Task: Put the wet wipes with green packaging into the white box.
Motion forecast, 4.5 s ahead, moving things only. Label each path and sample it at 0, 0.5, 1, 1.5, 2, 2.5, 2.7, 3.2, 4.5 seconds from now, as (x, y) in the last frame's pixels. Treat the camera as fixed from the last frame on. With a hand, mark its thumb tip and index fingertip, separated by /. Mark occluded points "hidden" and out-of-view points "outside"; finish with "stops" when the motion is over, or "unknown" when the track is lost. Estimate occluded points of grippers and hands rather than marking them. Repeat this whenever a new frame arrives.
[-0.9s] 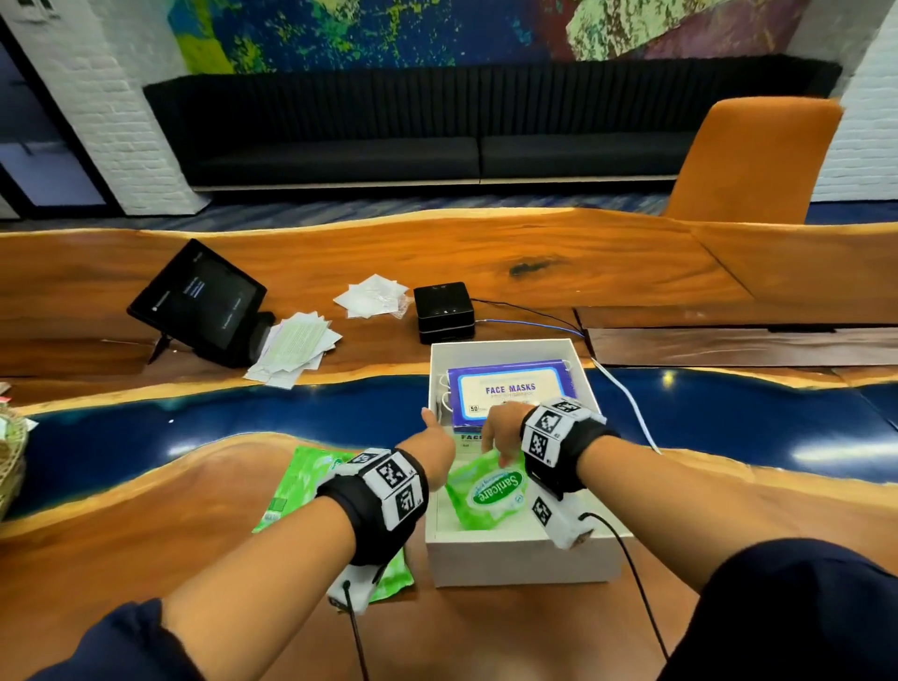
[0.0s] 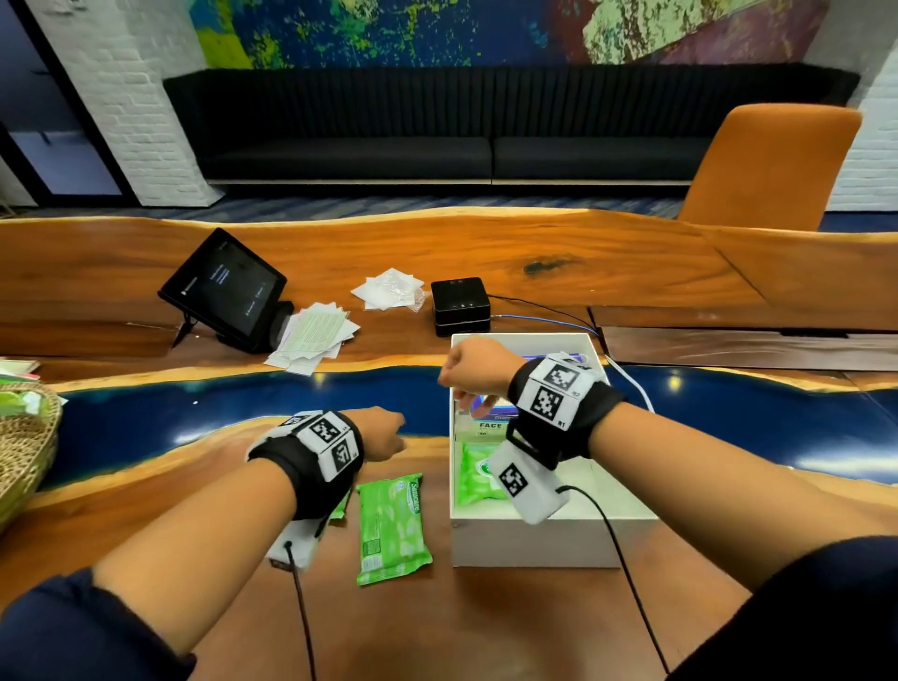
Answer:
green wet wipes pack: (338, 506) (338, 506) (317, 461) (323, 469) (319, 483) (327, 380) (368, 349) (489, 337) (528, 435)
green wet wipes pack: (391, 528) (391, 528) (377, 527) (381, 526) (376, 513) (375, 412) (431, 373) (536, 416) (511, 485)
left hand: (402, 441)/(394, 421) (322, 482)/(308, 462) (347, 477)/(308, 461) (350, 487)/(295, 454) (348, 512)/(300, 475) (334, 406)/(318, 382) (370, 377)/(354, 349) (459, 358)/(468, 325) (491, 440)/(508, 423)
right hand: (440, 380)/(443, 392) (361, 474)/(370, 480) (384, 515)/(411, 486) (363, 546)/(407, 544) (369, 522)/(395, 514) (375, 406)/(399, 392) (426, 367)/(447, 367) (556, 419)/(551, 405) (545, 420)/(550, 421)

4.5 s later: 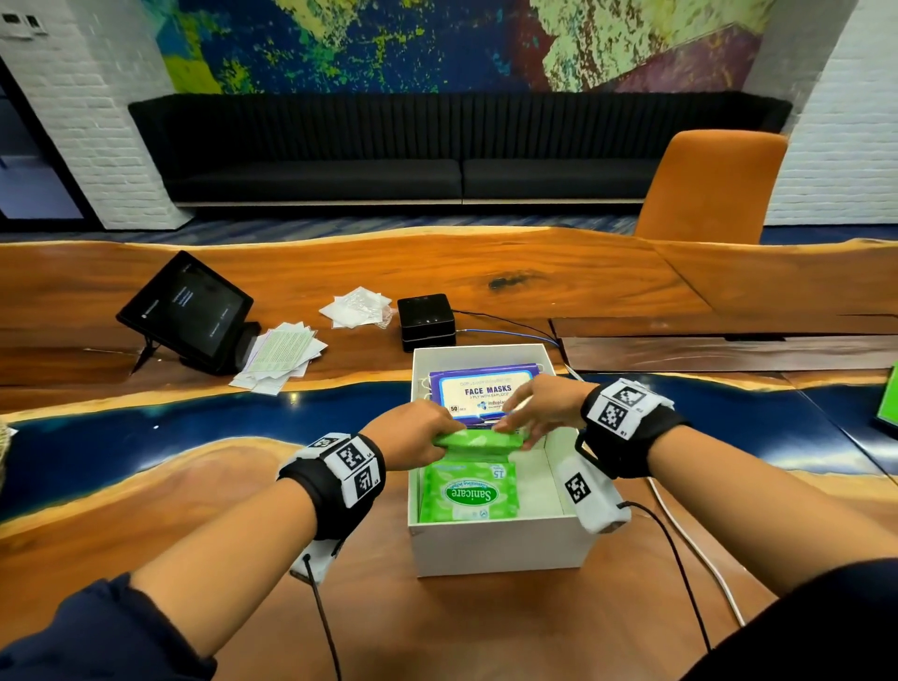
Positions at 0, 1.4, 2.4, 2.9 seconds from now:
green wet wipes pack: (480, 441) (477, 479) (464, 509) (465, 506)
left hand: (448, 449)/(465, 431) (411, 447)/(409, 400) (408, 460)/(409, 408) (412, 456)/(406, 410)
right hand: (498, 426)/(505, 428) (485, 478)/(500, 447) (491, 498)/(475, 479) (495, 478)/(504, 453)

